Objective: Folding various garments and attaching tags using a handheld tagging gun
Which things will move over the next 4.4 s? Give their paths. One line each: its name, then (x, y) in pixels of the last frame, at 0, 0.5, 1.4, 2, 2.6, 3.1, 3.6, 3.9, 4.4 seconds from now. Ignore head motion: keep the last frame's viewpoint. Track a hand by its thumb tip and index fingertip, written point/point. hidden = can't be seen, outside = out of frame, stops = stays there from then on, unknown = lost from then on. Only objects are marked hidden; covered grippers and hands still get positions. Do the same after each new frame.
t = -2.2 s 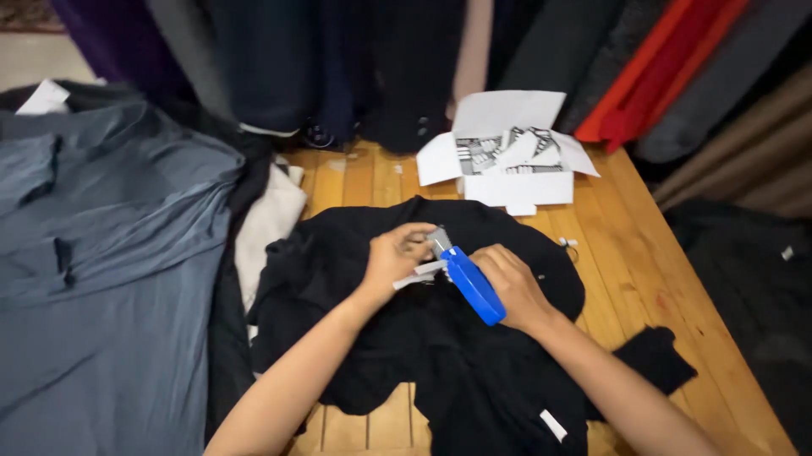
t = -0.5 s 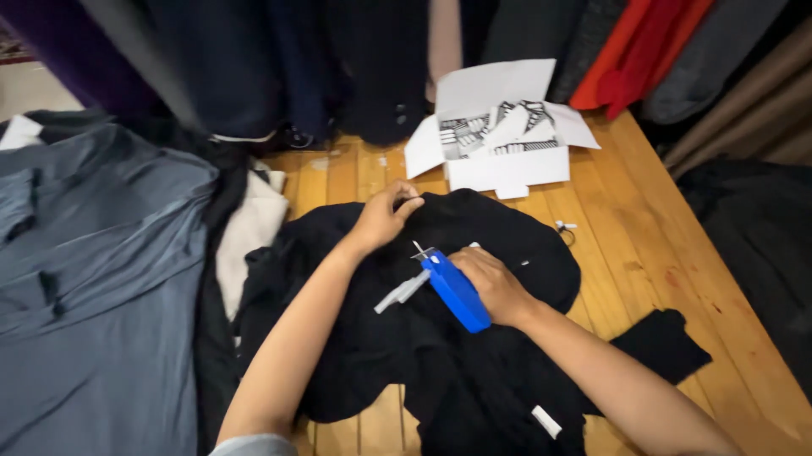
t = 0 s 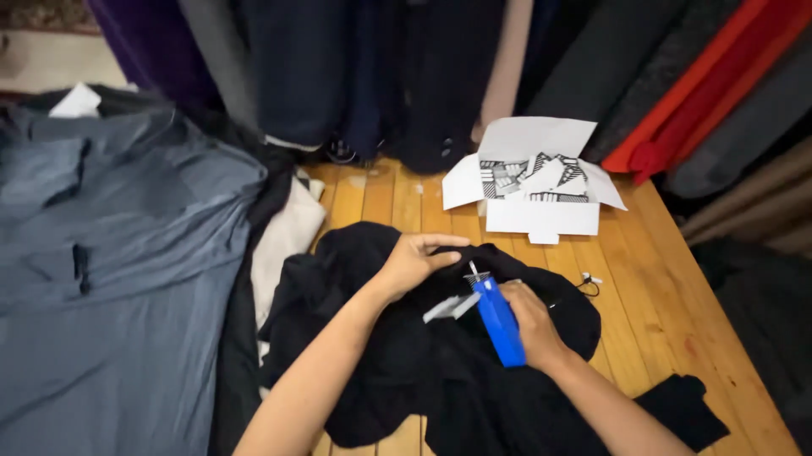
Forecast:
blue tagging gun: (499, 319) (497, 315) (496, 315) (499, 314) (516, 306) (534, 298) (532, 296) (536, 294) (585, 183)
black-and-white patterned tag: (477, 277) (478, 275) (478, 275) (480, 275) (483, 278) (486, 292) (480, 296) (458, 265) (451, 267)
left hand: (460, 255)/(466, 235) (463, 258)/(467, 227) (463, 258)/(467, 228) (471, 260)/(475, 249) (484, 272)/(484, 258) (496, 273)/(495, 262) (492, 265)/(492, 254) (442, 229)/(444, 219) (373, 256)/(359, 240)
right hand: (495, 305)/(490, 296) (489, 303)/(490, 294) (491, 300)/(491, 292) (489, 302)/(492, 292) (489, 301)/(496, 293) (503, 305)/(497, 315) (500, 303)/(502, 319) (496, 298)/(501, 303) (591, 212)/(601, 180)

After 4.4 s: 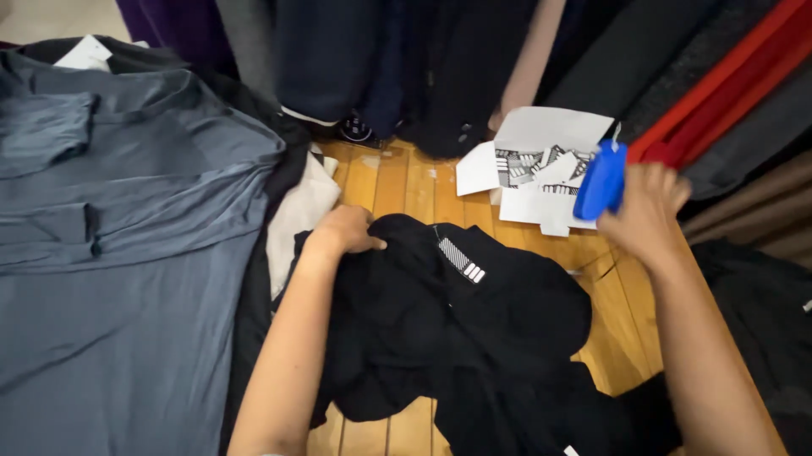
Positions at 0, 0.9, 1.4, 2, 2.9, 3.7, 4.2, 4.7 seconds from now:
blue tagging gun: (601, 181) (563, 188) stops
black long-sleeved top: (450, 332) (459, 330) (470, 351) (470, 351) (466, 334) (466, 327) (489, 279) (497, 284)
black-and-white patterned tag: (461, 258) (470, 256) (514, 247) (514, 247) (514, 247) hidden hidden (503, 145)
left hand: (382, 243)/(368, 226) (362, 209)/(354, 197) (310, 210)/(309, 189) (278, 153)/(279, 125) (362, 240)/(351, 209) (324, 176)/(329, 178) (313, 94)/(317, 83) (319, 107)/(303, 97)
right hand: (605, 211)/(617, 179) (541, 270)/(553, 258) (611, 254)/(622, 246) (686, 203)/(713, 180) (577, 255)/(592, 239) (621, 236)/(625, 223) (677, 159)/(700, 155) (657, 190)/(670, 172)

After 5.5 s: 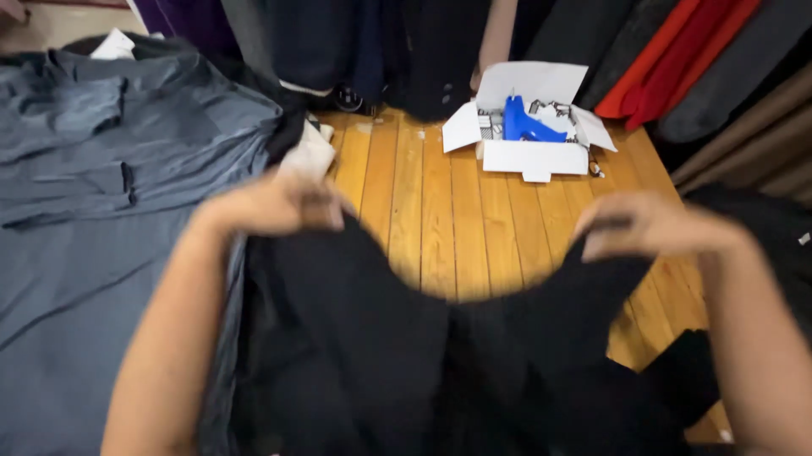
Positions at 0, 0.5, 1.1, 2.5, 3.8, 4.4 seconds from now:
black long-sleeved top: (450, 367) (448, 280) (453, 278) (462, 276) (436, 282) (405, 265)
black-and-white patterned tag: (450, 194) (440, 134) stops
left hand: (337, 215)/(345, 212) (359, 194)/(355, 176) (330, 227)/(318, 221) (338, 291)/(328, 266) (196, 270)/(197, 247) (38, 241)/(28, 246)
right hand: (583, 251)/(576, 232) (525, 214)/(526, 195) (442, 261)/(431, 265) (482, 336)/(477, 322) (327, 186)/(314, 168) (338, 118)/(332, 110)

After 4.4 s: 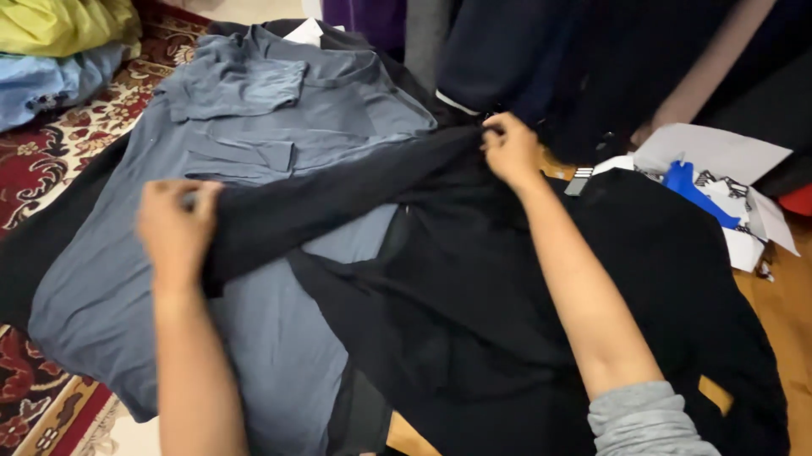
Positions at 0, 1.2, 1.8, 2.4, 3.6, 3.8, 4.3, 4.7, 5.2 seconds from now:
black long-sleeved top: (533, 310) (549, 328) (536, 330) (552, 327) (557, 341) (554, 335) (542, 319) (546, 324) (552, 327)
black-and-white patterned tag: (577, 181) (577, 181) (577, 181) (577, 181) (577, 181) (577, 181) (583, 184) (589, 188) (598, 188)
left hand: (211, 188)/(201, 190) (492, 179)/(489, 166) (685, 307)/(677, 306) outside/(782, 397) (667, 312)/(675, 308) (489, 250)/(473, 242) (489, 192)/(469, 175) (497, 200)/(467, 187) (517, 226)/(467, 201)
right hand: (485, 133)/(483, 125) (638, 266)/(616, 254) (740, 352)/(750, 354) outside outside (698, 242)/(703, 237) (668, 287)/(688, 287) (661, 288)/(677, 280) (625, 290)/(642, 268)

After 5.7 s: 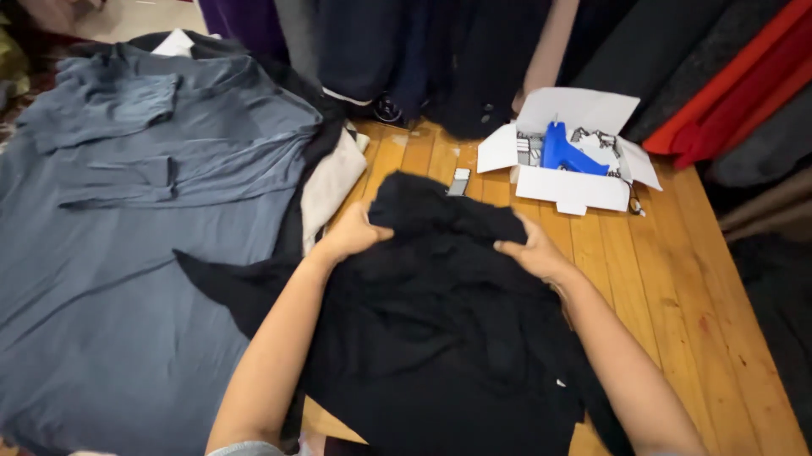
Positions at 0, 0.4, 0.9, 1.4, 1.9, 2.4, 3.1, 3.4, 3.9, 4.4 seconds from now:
black long-sleeved top: (444, 317) (337, 235) (193, 153) (253, 201) (197, 196) (149, 202) (122, 212) (115, 233) (144, 254) (197, 233)
black-and-white patterned tag: (458, 182) (396, 142) (319, 93) (243, 44) (222, 55) stops
left hand: (397, 234)/(391, 203) (187, 178)/(122, 110) (1, 33)/outside (89, 114)/(80, 102) (114, 229)/(94, 230) outside (72, 344)/(61, 293) outside (20, 269)/(18, 251) (81, 200)/(66, 196)
right hand: (491, 246)/(496, 220) (419, 154)/(426, 101) outside (284, 103)/(300, 90) (215, 353)/(207, 288) (233, 295)/(188, 285) (202, 296)/(198, 303) (163, 363)/(176, 358) (219, 248)/(213, 242) (278, 134)/(274, 119)

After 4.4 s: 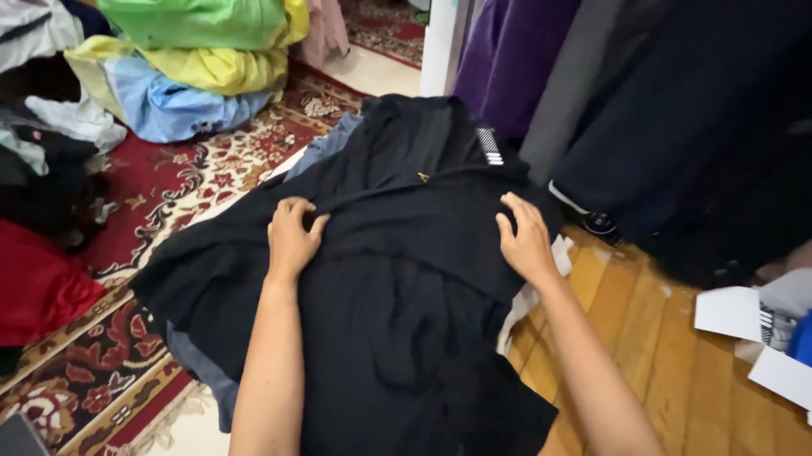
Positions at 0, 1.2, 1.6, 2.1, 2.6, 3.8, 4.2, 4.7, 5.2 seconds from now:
black long-sleeved top: (393, 279) (375, 272) (368, 266) (356, 278) (365, 290) (371, 298) (368, 291) (375, 277) (368, 259)
left hand: (324, 218)/(314, 211) (208, 247)/(197, 246) (211, 306)/(193, 281) (208, 348)/(210, 357) (435, 365)/(424, 364) (484, 370)/(454, 351) (303, 344)/(286, 326) (231, 321)/(234, 290) (419, 213)/(442, 188)
right hand: (499, 220)/(499, 205) (374, 229)/(366, 202) (305, 252)/(296, 241) (351, 274)/(342, 273) (482, 358)/(488, 339) (446, 248)/(438, 250) (389, 246)/(381, 227) (480, 204)/(486, 191) (493, 172)/(494, 167)

